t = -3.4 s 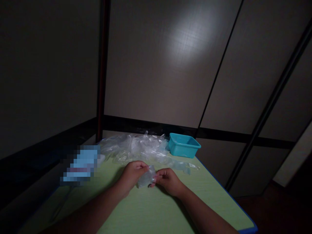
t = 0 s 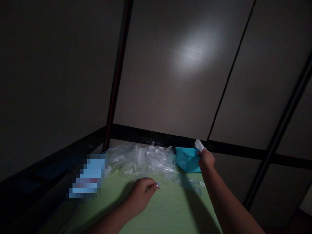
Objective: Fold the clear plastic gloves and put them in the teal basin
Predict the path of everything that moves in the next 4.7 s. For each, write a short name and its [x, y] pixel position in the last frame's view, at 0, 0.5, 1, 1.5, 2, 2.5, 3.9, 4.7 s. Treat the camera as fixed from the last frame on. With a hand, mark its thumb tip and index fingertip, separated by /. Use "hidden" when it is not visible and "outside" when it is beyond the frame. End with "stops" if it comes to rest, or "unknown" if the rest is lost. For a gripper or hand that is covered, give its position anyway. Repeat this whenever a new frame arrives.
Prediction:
folded clear plastic glove: [200, 146] [210, 145] [201, 153] [173, 179] [159, 161] [156, 169] [156, 178] [158, 187]
teal plastic basin: [189, 160] [192, 159] [182, 163] [167, 167] [170, 174] [172, 178] [172, 178] [177, 188]
left hand: [160, 184]/[155, 194] [159, 179]/[159, 186] [149, 170]/[156, 178] [150, 169]/[153, 169] [153, 171]/[150, 164] [154, 173]/[152, 167] [153, 171]/[154, 169] [152, 171]/[158, 179]
right hand: [204, 146]/[204, 146] [213, 148]/[211, 147] unknown

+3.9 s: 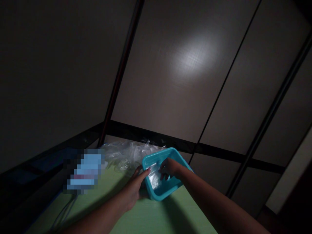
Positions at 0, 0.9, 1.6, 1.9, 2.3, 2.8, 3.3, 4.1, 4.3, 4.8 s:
folded clear plastic glove: [156, 173] [157, 181] [156, 181] [156, 184] [157, 188] [157, 186] [157, 184] [168, 183] [168, 183] hidden
teal plastic basin: [167, 174] [171, 183] [170, 183] [170, 183] [171, 186] [172, 187] [171, 188] [174, 187] [181, 185] [196, 161]
left hand: [149, 168]/[149, 166] [149, 168]/[152, 176] [150, 169]/[151, 172] [150, 169]/[151, 171] [150, 169]/[152, 174] [149, 169]/[153, 179] [149, 168]/[155, 180] [149, 167]/[155, 181] [148, 166]/[155, 174] [138, 177]/[139, 163]
right hand: [158, 172]/[161, 174] [159, 191]/[152, 179] [158, 189]/[155, 183] unknown

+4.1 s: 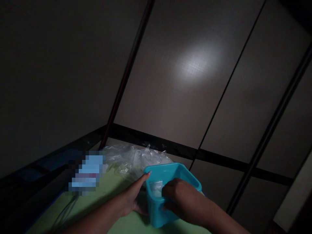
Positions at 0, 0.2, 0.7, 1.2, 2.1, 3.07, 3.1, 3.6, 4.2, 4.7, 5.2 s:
teal plastic basin: [172, 193] [179, 191] [195, 168] [184, 163] stops
clear plastic glove: hidden hidden hidden hidden hidden [152, 171] [152, 174] [148, 189] [148, 212] [146, 196] [144, 205]
left hand: [148, 172]/[154, 187] [147, 171]/[154, 179] [137, 181]/[139, 167] [138, 180]/[133, 166] unknown
right hand: [165, 212]/[166, 205] [179, 200]/[179, 206] [197, 169]/[197, 168] [182, 166]/[183, 165] [126, 164]/[126, 160] [163, 165]/[157, 173] [163, 165]/[157, 172] [157, 176]/[156, 173] [157, 186]/[151, 177] [161, 176]/[162, 180] [157, 178]/[159, 181]

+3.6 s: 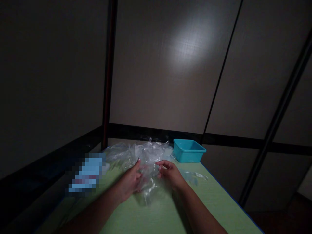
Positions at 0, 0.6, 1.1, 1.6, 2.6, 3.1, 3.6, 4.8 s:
clear plastic glove: [150, 182] [151, 205] [149, 188] [148, 197] [152, 192] [152, 201] [145, 195] [146, 202]
left hand: [142, 161]/[149, 167] [151, 180]/[148, 181] [144, 162]/[147, 173] [147, 170]/[146, 171] [150, 182]/[152, 174] [151, 173]/[154, 172] [142, 168]/[138, 172] [147, 184]/[141, 170]
right hand: [158, 168]/[157, 165] [158, 178]/[153, 170] [162, 167]/[164, 170] [161, 169]/[163, 172] [165, 166]/[168, 169] [167, 163]/[167, 165] [161, 169]/[162, 174] [148, 197]/[149, 174]

